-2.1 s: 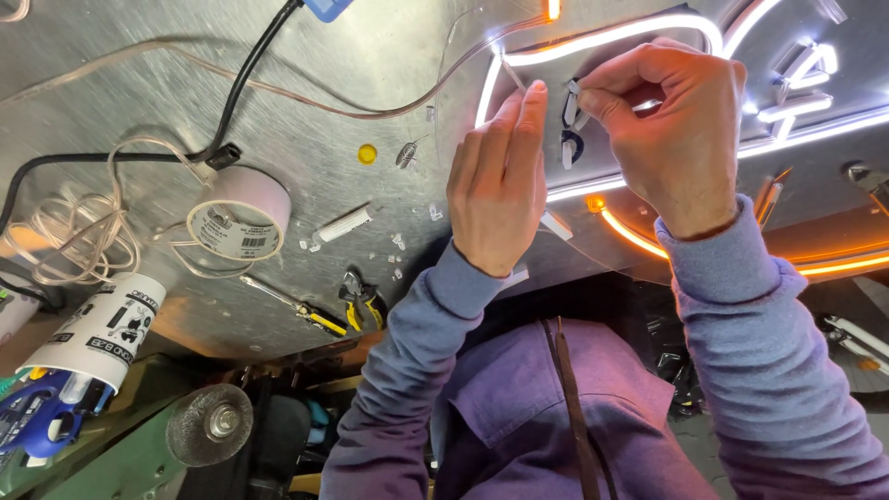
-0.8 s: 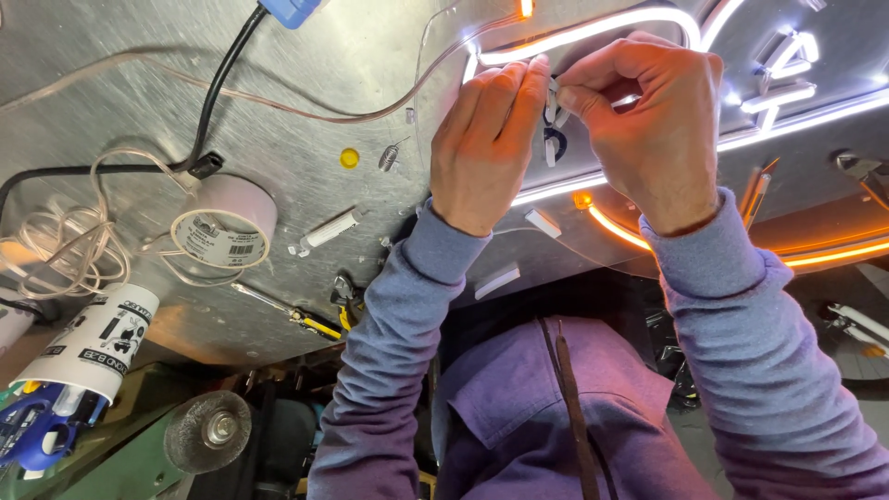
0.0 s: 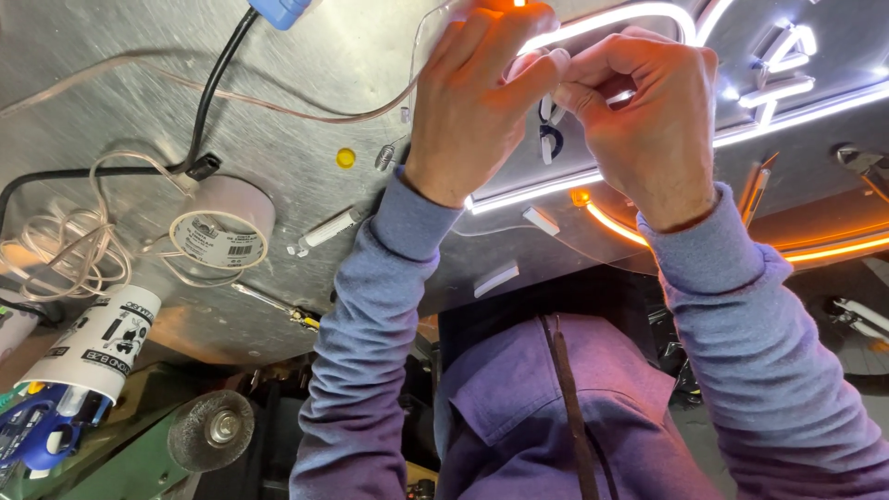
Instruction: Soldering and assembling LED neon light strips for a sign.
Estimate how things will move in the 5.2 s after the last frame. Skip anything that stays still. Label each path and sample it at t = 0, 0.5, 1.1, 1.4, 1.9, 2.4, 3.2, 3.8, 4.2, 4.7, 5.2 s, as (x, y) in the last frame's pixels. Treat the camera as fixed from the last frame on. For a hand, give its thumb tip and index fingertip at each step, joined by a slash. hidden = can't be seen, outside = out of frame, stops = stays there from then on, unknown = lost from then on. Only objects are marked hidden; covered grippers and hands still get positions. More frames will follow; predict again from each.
left hand: (531, 59)/(551, 55) (546, 68)/(540, 70) (525, 64)/(535, 60) (528, 56)/(534, 72) (529, 63)/(535, 61) (532, 51)/(522, 52) (533, 25)/(516, 23) (511, 14)/(501, 4) (511, 15)/(495, 23) (512, 11)/(504, 25) (520, 38)/(506, 51)
right hand: (566, 88)/(572, 91) (558, 85)/(574, 93) (563, 86)/(563, 84) (562, 87)/(560, 81) (560, 87)/(564, 78) (551, 76)/(560, 68) (540, 66)/(549, 46) (535, 76)/(549, 58) (543, 80)/(549, 65) (553, 79)/(558, 70) (567, 82)/(570, 81)

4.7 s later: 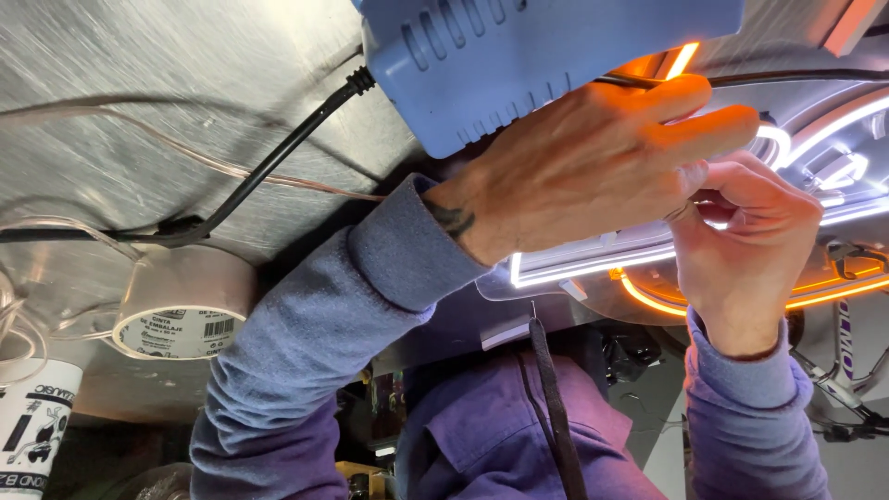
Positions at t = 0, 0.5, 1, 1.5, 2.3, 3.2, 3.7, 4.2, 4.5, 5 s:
short white LED neon strip piece: hidden hidden hidden hidden (628, 257) (628, 244) (600, 262) (559, 232) (556, 230) (548, 225)
left hand: (673, 147)/(666, 167) (667, 172)/(651, 186) (680, 183)/(710, 173) (651, 234)/(668, 221) (631, 291)/(650, 287) (624, 262)/(641, 243) (609, 272)/(601, 272) (564, 234)/(559, 231) (561, 228)/(557, 218) (554, 224)/(548, 211)
right hand: (657, 190)/(670, 186) (670, 194)/(679, 200) (649, 196)/(709, 187) (673, 218)/(693, 228) (641, 242)/(683, 250) outside unknown

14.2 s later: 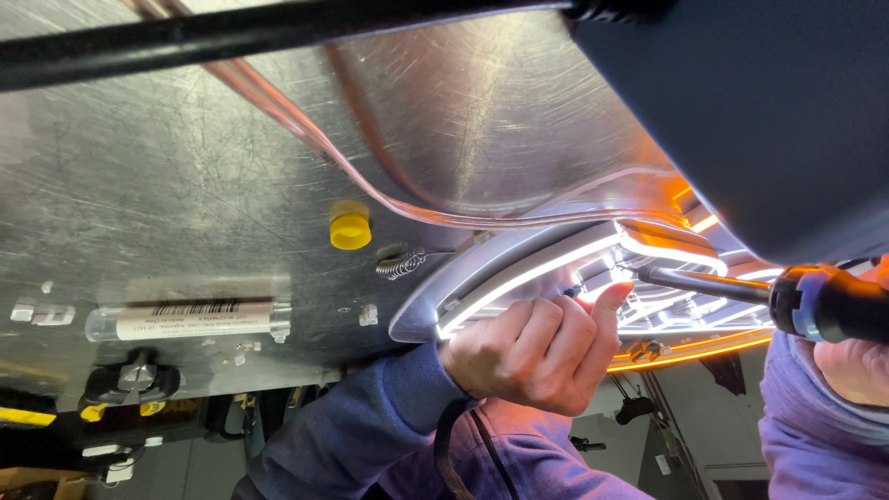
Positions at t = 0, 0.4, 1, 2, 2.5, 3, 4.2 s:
short white LED neon strip piece: (599, 285) (597, 289) (607, 304) (703, 474) (662, 463) (673, 466) (682, 492)
soldering iron with black and blue handle: hidden (800, 300) (839, 321) hidden hidden hidden hidden
left hand: (607, 281)/(601, 280) (607, 284)/(596, 286) (616, 302)/(611, 298) (683, 493)/(720, 475) (646, 476)/(688, 464) (648, 468)/(698, 481) outside

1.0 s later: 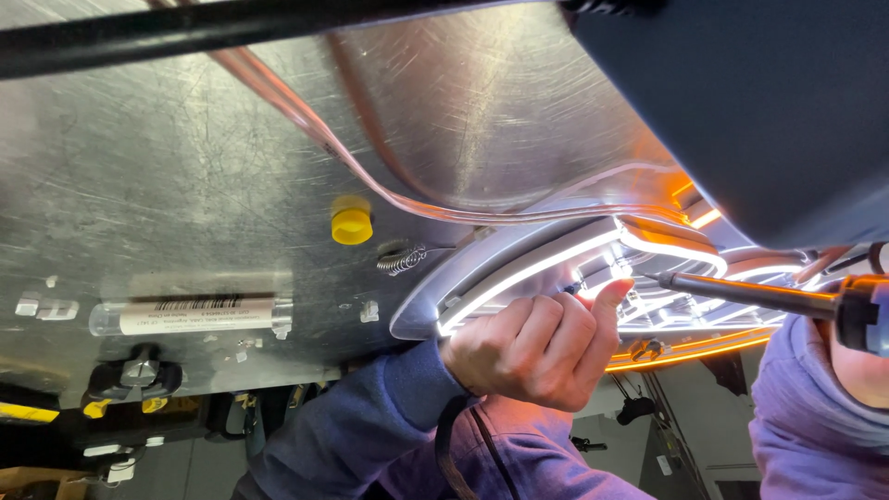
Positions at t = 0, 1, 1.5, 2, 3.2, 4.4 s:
short white LED neon strip piece: (599, 282) (691, 440) (652, 431) (663, 434) (674, 462) (671, 476)
left hand: (608, 280)/(602, 276) (674, 461)/(708, 442) (639, 448)/(677, 432) (641, 441)/(688, 449) (684, 479)/outside outside

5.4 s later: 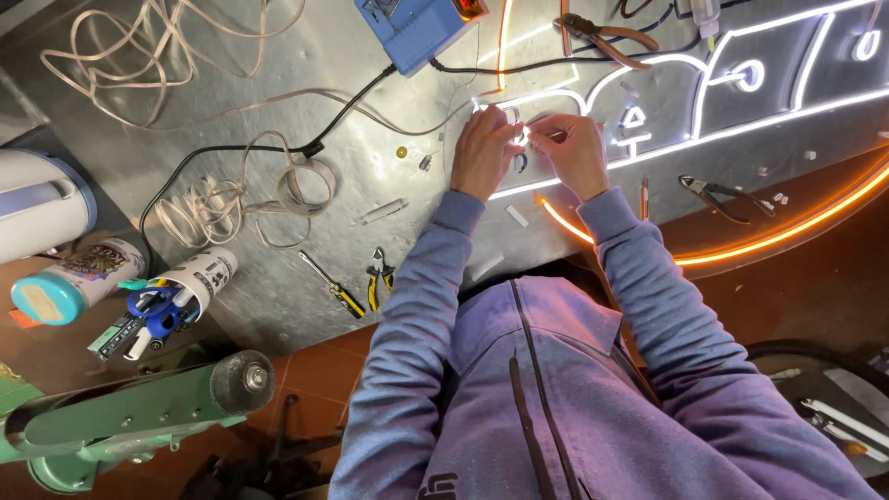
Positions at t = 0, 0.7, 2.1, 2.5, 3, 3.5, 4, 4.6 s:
short white LED neon strip piece: (521, 136) (511, 140) (503, 147) (501, 144) (493, 150) (492, 149) (493, 151) (496, 143)
left hand: (532, 144)/(518, 139) (526, 146)/(512, 135) (504, 161)/(500, 139) (501, 156)/(497, 132) (491, 152)/(486, 131) (484, 147)/(478, 133) stops
right hand: (532, 139)/(530, 130) (526, 138)/(525, 132) (512, 147)/(507, 133) (510, 150)/(508, 133) (509, 161)/(500, 152) (507, 161)/(505, 158) (510, 155)/(510, 160) (507, 158)/(500, 149)

